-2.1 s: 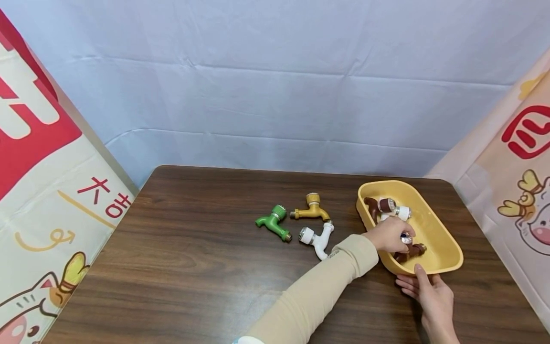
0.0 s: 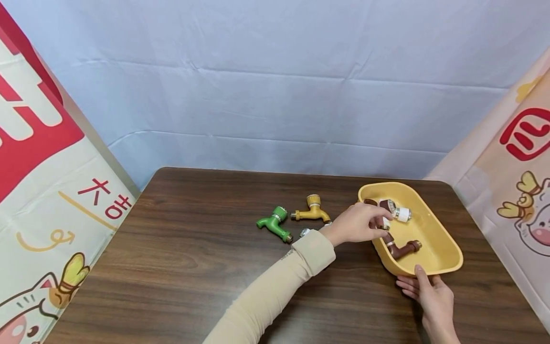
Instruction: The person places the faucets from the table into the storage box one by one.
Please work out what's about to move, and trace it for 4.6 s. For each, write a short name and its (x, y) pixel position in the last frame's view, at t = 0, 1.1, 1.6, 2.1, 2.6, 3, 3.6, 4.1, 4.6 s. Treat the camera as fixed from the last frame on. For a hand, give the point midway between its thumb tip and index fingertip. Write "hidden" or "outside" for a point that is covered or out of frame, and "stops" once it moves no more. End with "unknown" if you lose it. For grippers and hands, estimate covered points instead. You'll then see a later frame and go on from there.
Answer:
left hand: (396, 226) (369, 221) (357, 225) (341, 223) (330, 222) (317, 222) (297, 218) stops

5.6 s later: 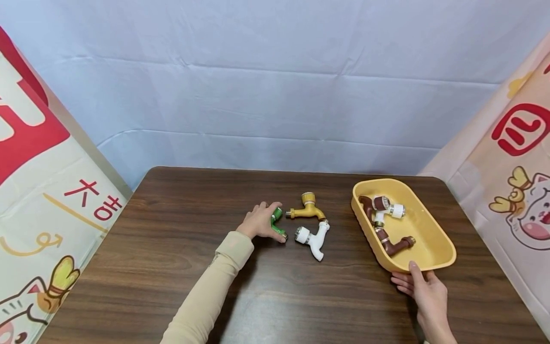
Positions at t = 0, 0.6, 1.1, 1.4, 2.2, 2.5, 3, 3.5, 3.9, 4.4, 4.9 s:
green faucet: (273, 223) (273, 223) (274, 222) (274, 220) (277, 216) (279, 213) (283, 210) (288, 208) (293, 207) (298, 203) (305, 202)
left hand: (290, 221) (290, 222) (290, 223) (290, 222) (294, 214) (296, 212) (301, 210) (305, 206) (311, 206) (317, 201) (324, 200)

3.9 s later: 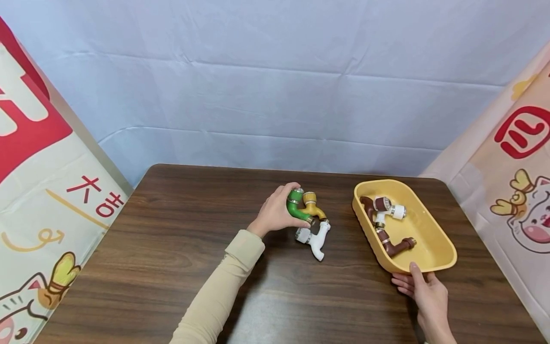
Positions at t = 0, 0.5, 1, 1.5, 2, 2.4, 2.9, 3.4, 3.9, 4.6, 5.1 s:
green faucet: (295, 207) (301, 204) (308, 203) (318, 202) (331, 201) (340, 201) (355, 201) (367, 202) (380, 201) (395, 203) (404, 209)
left hand: (312, 205) (318, 201) (325, 200) (335, 198) (349, 197) (358, 196) (374, 197) (386, 200) (400, 198) (414, 200) (423, 206)

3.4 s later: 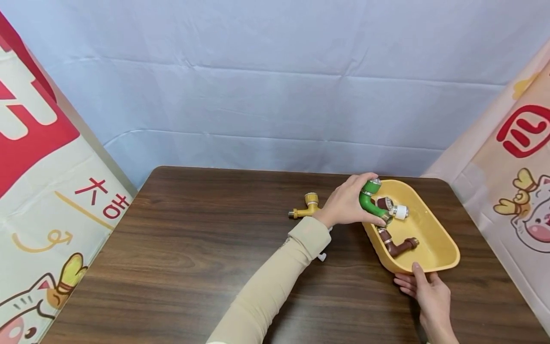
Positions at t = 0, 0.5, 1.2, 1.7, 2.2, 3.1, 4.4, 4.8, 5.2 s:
green faucet: (369, 202) (381, 200) (396, 203) (405, 209) (415, 220) (415, 241) stops
left hand: (388, 199) (401, 197) (416, 200) (425, 205) (434, 217) (426, 227) (415, 225) (409, 225) (404, 225)

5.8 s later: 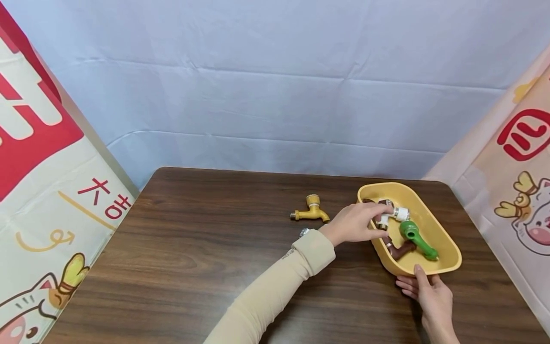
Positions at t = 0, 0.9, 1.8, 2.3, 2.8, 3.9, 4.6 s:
white faucet: (306, 232) (306, 232) (306, 232) (306, 232) (306, 232) (320, 238) (321, 238)
left hand: (397, 224) (377, 225) (358, 223) (346, 223) (332, 226) (321, 236) (317, 240)

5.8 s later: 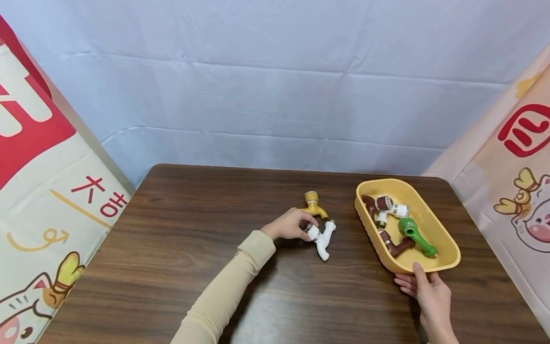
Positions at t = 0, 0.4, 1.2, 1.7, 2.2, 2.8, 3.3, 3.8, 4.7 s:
white faucet: (321, 239) (321, 240) (327, 235) (333, 231) (341, 227) (356, 222) (366, 220) (377, 220) (394, 219)
left hand: (321, 234) (321, 234) (326, 230) (331, 226) (339, 222) (353, 217) (363, 216) (373, 216) (392, 214)

